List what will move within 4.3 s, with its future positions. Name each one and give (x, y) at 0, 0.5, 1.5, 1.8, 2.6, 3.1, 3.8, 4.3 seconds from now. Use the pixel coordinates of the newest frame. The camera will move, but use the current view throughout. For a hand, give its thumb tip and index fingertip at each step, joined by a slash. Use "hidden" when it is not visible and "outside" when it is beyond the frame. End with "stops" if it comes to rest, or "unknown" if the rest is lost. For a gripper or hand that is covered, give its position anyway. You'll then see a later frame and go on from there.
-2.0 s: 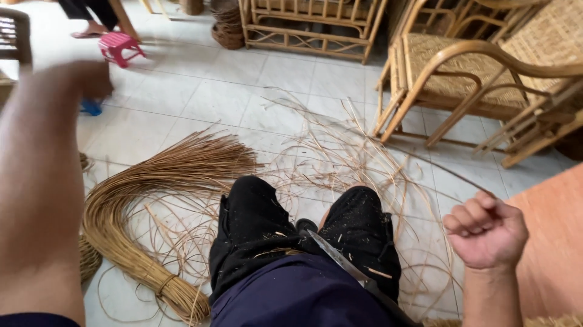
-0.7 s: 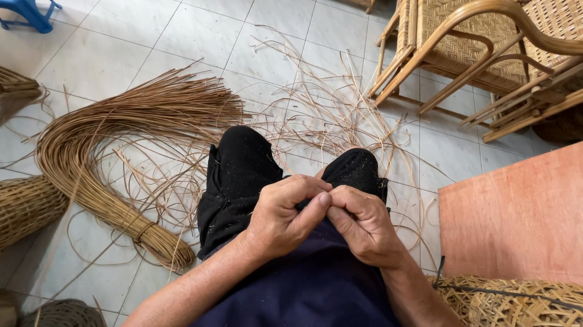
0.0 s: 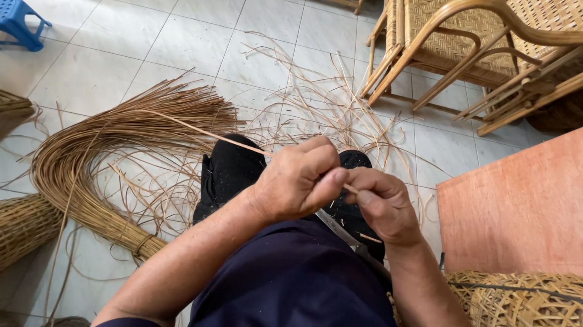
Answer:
long thin rattan strip: (246, 147) (179, 189) (198, 181) (177, 183) (191, 171) (220, 183) (261, 170) (247, 155)
left hand: (343, 171)/(331, 176) (300, 175)/(297, 194) (316, 196)/(302, 204) (273, 188)/(265, 201) (298, 196)/(275, 182) (287, 186)/(260, 202) (249, 165)/(223, 181) (336, 171)/(311, 178)
right hand: (361, 193)/(357, 200) (373, 206)/(368, 216) (313, 203)/(319, 207) (330, 200)/(327, 205) (317, 184)/(318, 187) (319, 191)/(318, 192) (331, 195)/(325, 175) (321, 174)/(325, 181)

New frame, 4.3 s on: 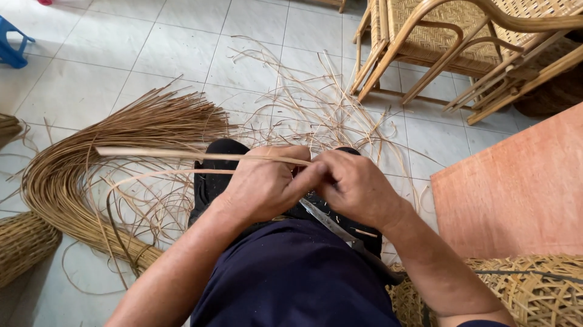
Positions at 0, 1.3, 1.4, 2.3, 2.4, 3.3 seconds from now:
long thin rattan strip: (237, 158) (252, 141) (233, 159) (219, 167) (219, 169) (256, 151)
left hand: (326, 168)/(302, 177) (306, 183)/(275, 172) (322, 174)/(293, 179) (286, 174)/(264, 191) (284, 176)/(262, 193) (311, 171)/(288, 174)
right hand: (312, 172)/(316, 178) (321, 178)/(319, 182) (316, 182)/(314, 184) (313, 187)/(304, 182) (316, 189)/(306, 185) (319, 180)/(316, 180)

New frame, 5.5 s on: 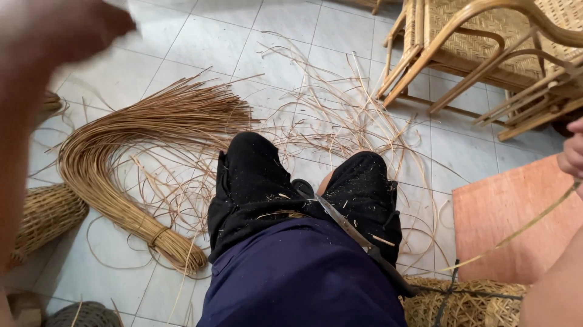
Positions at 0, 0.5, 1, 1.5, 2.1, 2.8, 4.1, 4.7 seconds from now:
long thin rattan strip: hidden hidden (474, 213) (271, 125) (258, 151) (247, 148) (346, 158) (290, 123)

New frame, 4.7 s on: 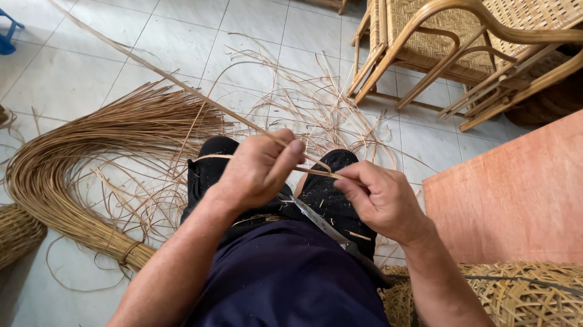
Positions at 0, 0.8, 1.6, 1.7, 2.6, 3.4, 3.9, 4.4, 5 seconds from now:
long thin rattan strip: (260, 130) (287, 85) (234, 173) (234, 174) (247, 164) (251, 199) (267, 170) (242, 173) (251, 206)
left hand: (303, 140)/(299, 164) (366, 116)/(347, 122) (302, 177)/(295, 194) (288, 177)/(285, 195) (311, 198)/(299, 174) (244, 197)/(238, 211) (276, 189)/(260, 197) (310, 182)/(302, 205) (236, 194)/(238, 212)
right hand: (339, 177)/(339, 182) (388, 164)/(381, 159) (307, 189)/(313, 191) (309, 188)/(314, 191) (318, 178)/(325, 184) (337, 192)/(338, 197) (317, 182)/(319, 188) (313, 195)/(315, 200) (346, 190)/(343, 193)

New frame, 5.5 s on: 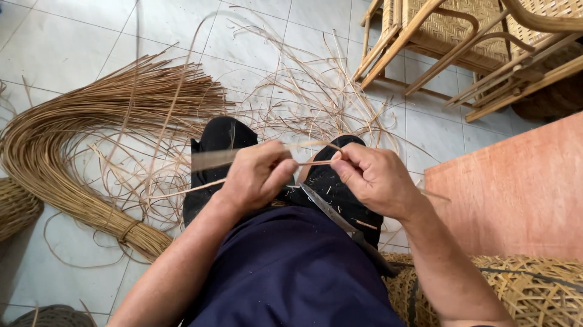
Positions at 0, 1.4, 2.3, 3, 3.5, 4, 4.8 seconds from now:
long thin rattan strip: (305, 163) (285, 168) (340, 101) (285, 113) (274, 130) (250, 186) (260, 204)
left hand: (296, 165)/(288, 169) (273, 169)/(271, 180) (182, 72)/(228, 65) (275, 151)/(267, 103) (324, 144)/(307, 140) (285, 190)/(278, 207) (237, 205)/(227, 224)
right hand: (332, 162)/(337, 172) (328, 175)/(327, 175) (397, 115)/(394, 125) (318, 133)/(325, 133) (321, 150)/(326, 171) (303, 192)/(302, 195) (339, 188)/(337, 192)

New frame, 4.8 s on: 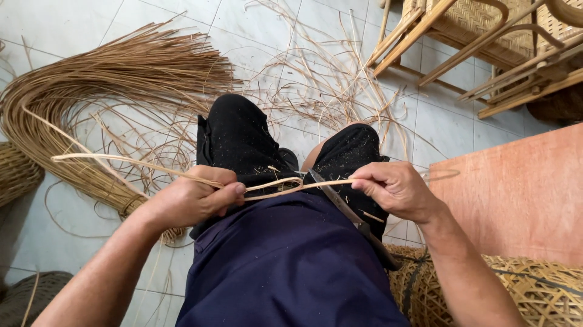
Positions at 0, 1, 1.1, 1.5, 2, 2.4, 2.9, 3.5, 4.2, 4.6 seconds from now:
long thin rattan strip: (269, 189) (263, 165) (261, 169) (277, 175) (299, 158) (276, 158) (280, 162) (282, 146) (270, 157) (280, 169)
left hand: (245, 188)/(233, 206) (317, 164)/(310, 188) (303, 168)/(299, 190) (259, 173)/(244, 190) (290, 167)/(268, 172) (330, 155)/(314, 176) (262, 163)/(243, 176) (272, 157)/(248, 156) (323, 171)/(311, 185) (270, 167)/(259, 185)
right hand: (352, 179)/(349, 182) (319, 175)/(318, 177) (322, 174)/(320, 179) (355, 169)/(349, 175) (325, 162)/(325, 167) (325, 165)/(331, 168) (353, 163)/(351, 167) (334, 162)/(336, 168) (320, 178)/(329, 185) (349, 170)/(346, 174)

